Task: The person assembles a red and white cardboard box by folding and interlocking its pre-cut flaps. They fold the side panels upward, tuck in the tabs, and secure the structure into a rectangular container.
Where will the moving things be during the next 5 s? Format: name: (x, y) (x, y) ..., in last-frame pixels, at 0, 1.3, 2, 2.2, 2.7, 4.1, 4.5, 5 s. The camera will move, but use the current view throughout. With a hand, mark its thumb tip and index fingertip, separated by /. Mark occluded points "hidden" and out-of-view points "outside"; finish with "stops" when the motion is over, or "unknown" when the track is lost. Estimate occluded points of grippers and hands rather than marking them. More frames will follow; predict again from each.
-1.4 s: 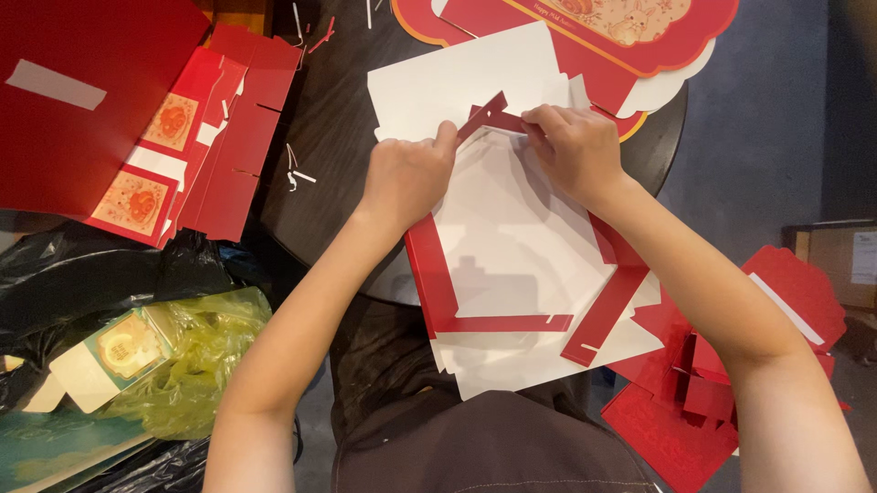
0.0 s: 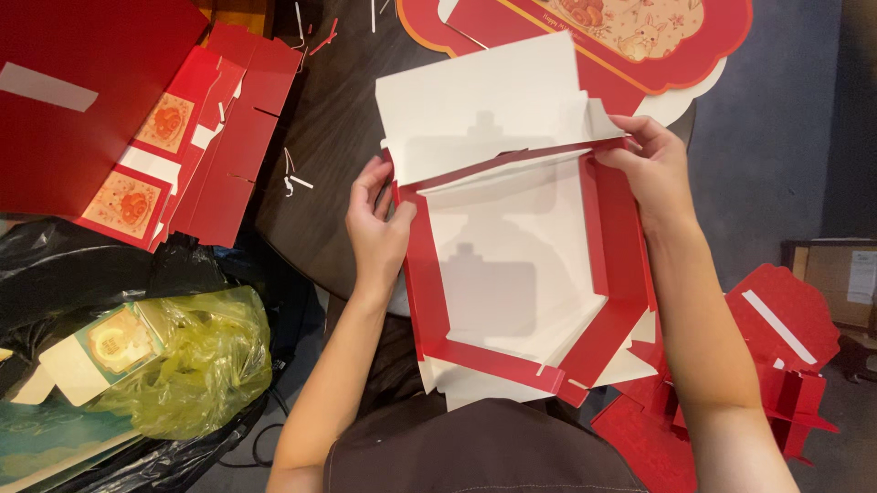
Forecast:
red and white cardboard box: (514, 253) (504, 239) (501, 243) (498, 242) (502, 234) (499, 216) (504, 206) (502, 219)
left hand: (407, 200)/(388, 166) (420, 183)/(425, 178) (404, 200)/(403, 166) (400, 202)/(398, 189) (399, 220)/(418, 192) (402, 218)/(414, 206) (399, 177)/(417, 193) (538, 131)/(555, 158)
right hand: (601, 153)/(605, 121) (595, 179)/(587, 158) (590, 193)/(580, 166) (588, 196)/(590, 150) (584, 206)/(587, 153) (573, 190)/(606, 160) (573, 196)/(591, 190) (576, 195)/(592, 183)

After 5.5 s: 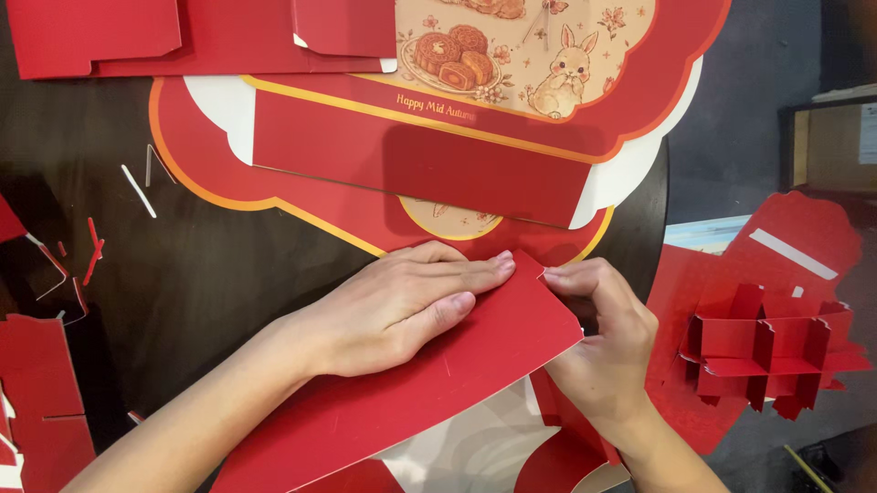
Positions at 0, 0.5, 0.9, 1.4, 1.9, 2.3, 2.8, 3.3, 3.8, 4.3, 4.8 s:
red and white cardboard box: (452, 418) (444, 421) (442, 424) (458, 439) (465, 442) (469, 445) (467, 431) (473, 421) (471, 415) (466, 413) (464, 419)
left hand: (468, 304)/(508, 265) (471, 303)/(522, 260) (461, 308)/(516, 266) (351, 319)/(398, 309) (314, 411)/(315, 391) (342, 404)/(331, 385) (322, 379)/(328, 367) (324, 378)/(313, 364) (316, 375)/(305, 372) (308, 371)/(299, 364) (320, 372)/(300, 366)
right hand: (526, 305)/(554, 283) (532, 278)/(559, 269) (535, 277)/(560, 269) (541, 269)/(534, 258) (564, 265)/(548, 249) (547, 269)/(543, 261) (526, 267)/(502, 257) (525, 264)/(509, 240) (521, 268)/(510, 229) (519, 273)/(514, 223) (512, 277)/(511, 230)

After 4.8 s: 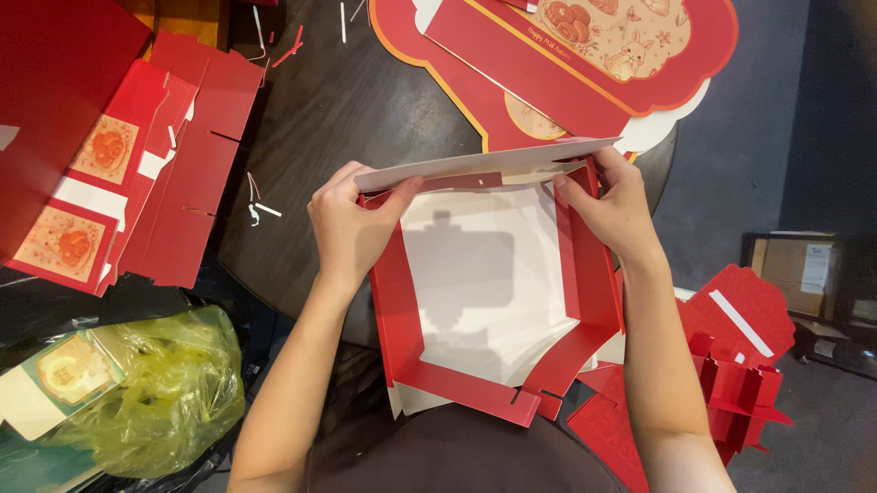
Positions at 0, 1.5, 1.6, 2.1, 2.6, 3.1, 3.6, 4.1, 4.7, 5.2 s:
red and white cardboard box: (491, 281) (491, 280) (491, 280) (493, 280) (496, 285) (495, 284) (495, 282) (495, 290) (495, 298) (496, 297)
left hand: (414, 180)/(399, 177) (470, 199)/(457, 205) (470, 193)/(455, 205) (459, 199)/(464, 189) (419, 204)/(417, 203) (410, 204)/(414, 193) (413, 206)/(422, 191) (419, 203)/(392, 189) (403, 216)/(409, 186) (387, 223)/(424, 192)
right hand: (555, 178)/(562, 145) (555, 179)/(565, 148) (556, 179)/(566, 146) (557, 178)/(566, 145) (563, 174)/(569, 168) (561, 171)/(570, 167) (559, 176)/(563, 154) (560, 175)/(564, 165) (574, 180)/(560, 163) (562, 206)/(549, 174)

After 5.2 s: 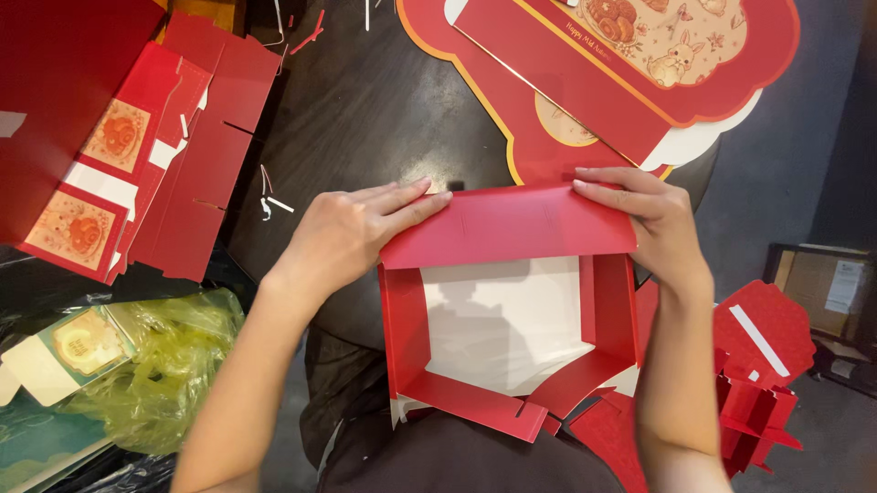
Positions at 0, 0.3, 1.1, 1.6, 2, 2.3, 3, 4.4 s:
red and white cardboard box: (510, 304) (509, 306) (505, 309) (507, 306) (504, 299) (505, 301) (499, 299) (479, 287)
left hand: (404, 220)/(444, 191) (431, 295)/(439, 200) (462, 247)/(481, 175) (444, 232)/(453, 182) (410, 221)/(440, 181) (416, 209)/(441, 182) (407, 284)/(355, 224) (387, 199)/(380, 151)
right hand: (586, 214)/(575, 181) (586, 262)/(576, 186) (539, 237)/(533, 172) (552, 226)/(538, 172) (559, 218)/(542, 175) (560, 210)/(547, 179) (551, 208)/(554, 179) (553, 205)/(556, 185)

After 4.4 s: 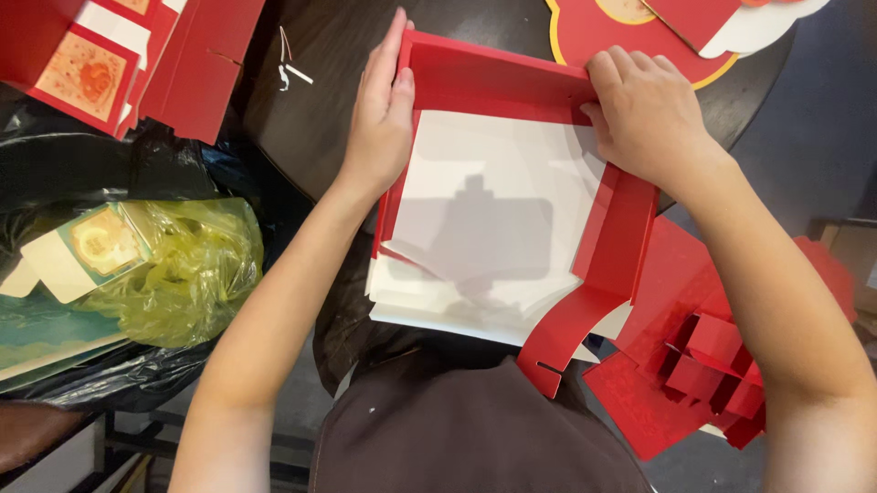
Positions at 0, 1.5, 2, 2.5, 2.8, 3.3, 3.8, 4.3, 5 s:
red and white cardboard box: (500, 199) (489, 176) (572, 79) (553, 90) (556, 106) (553, 114) (554, 110) (545, 114) (539, 115)
right hand: (593, 113)/(601, 82) (622, 122)/(622, 99) (644, 177)/(680, 122) (591, 221)/(595, 178) (578, 249)/(608, 204) (587, 272)/(579, 197) (581, 278)/(571, 199) (577, 277)/(567, 220) (588, 283)/(574, 229)

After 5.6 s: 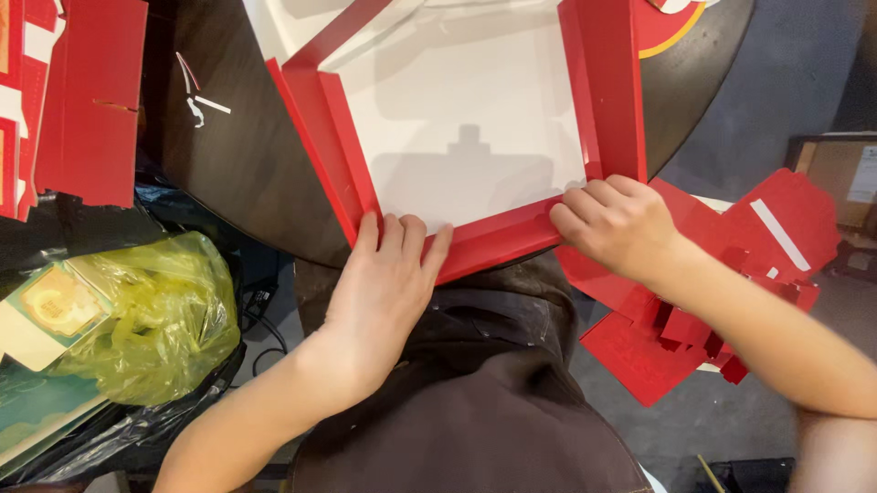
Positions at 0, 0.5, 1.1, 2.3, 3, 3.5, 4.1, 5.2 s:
red and white cardboard box: (463, 116) (461, 131) (460, 132) (472, 132) (475, 149) (487, 133) (478, 142) (456, 158)
left hand: (398, 298)/(433, 216) (468, 275)/(474, 262) (461, 276)/(464, 266) (461, 275)/(492, 250) (486, 221)/(493, 187) (456, 29)/(447, 29) (462, 32)/(461, 18) (354, 42)/outside
right hand: (574, 215)/(586, 222) (540, 271)/(535, 181) (542, 157)/(576, 96) (552, 258)/(524, 246) (591, 228)/(589, 168) (575, 28)/outside (557, 51)/outside (567, 77)/(539, 4)

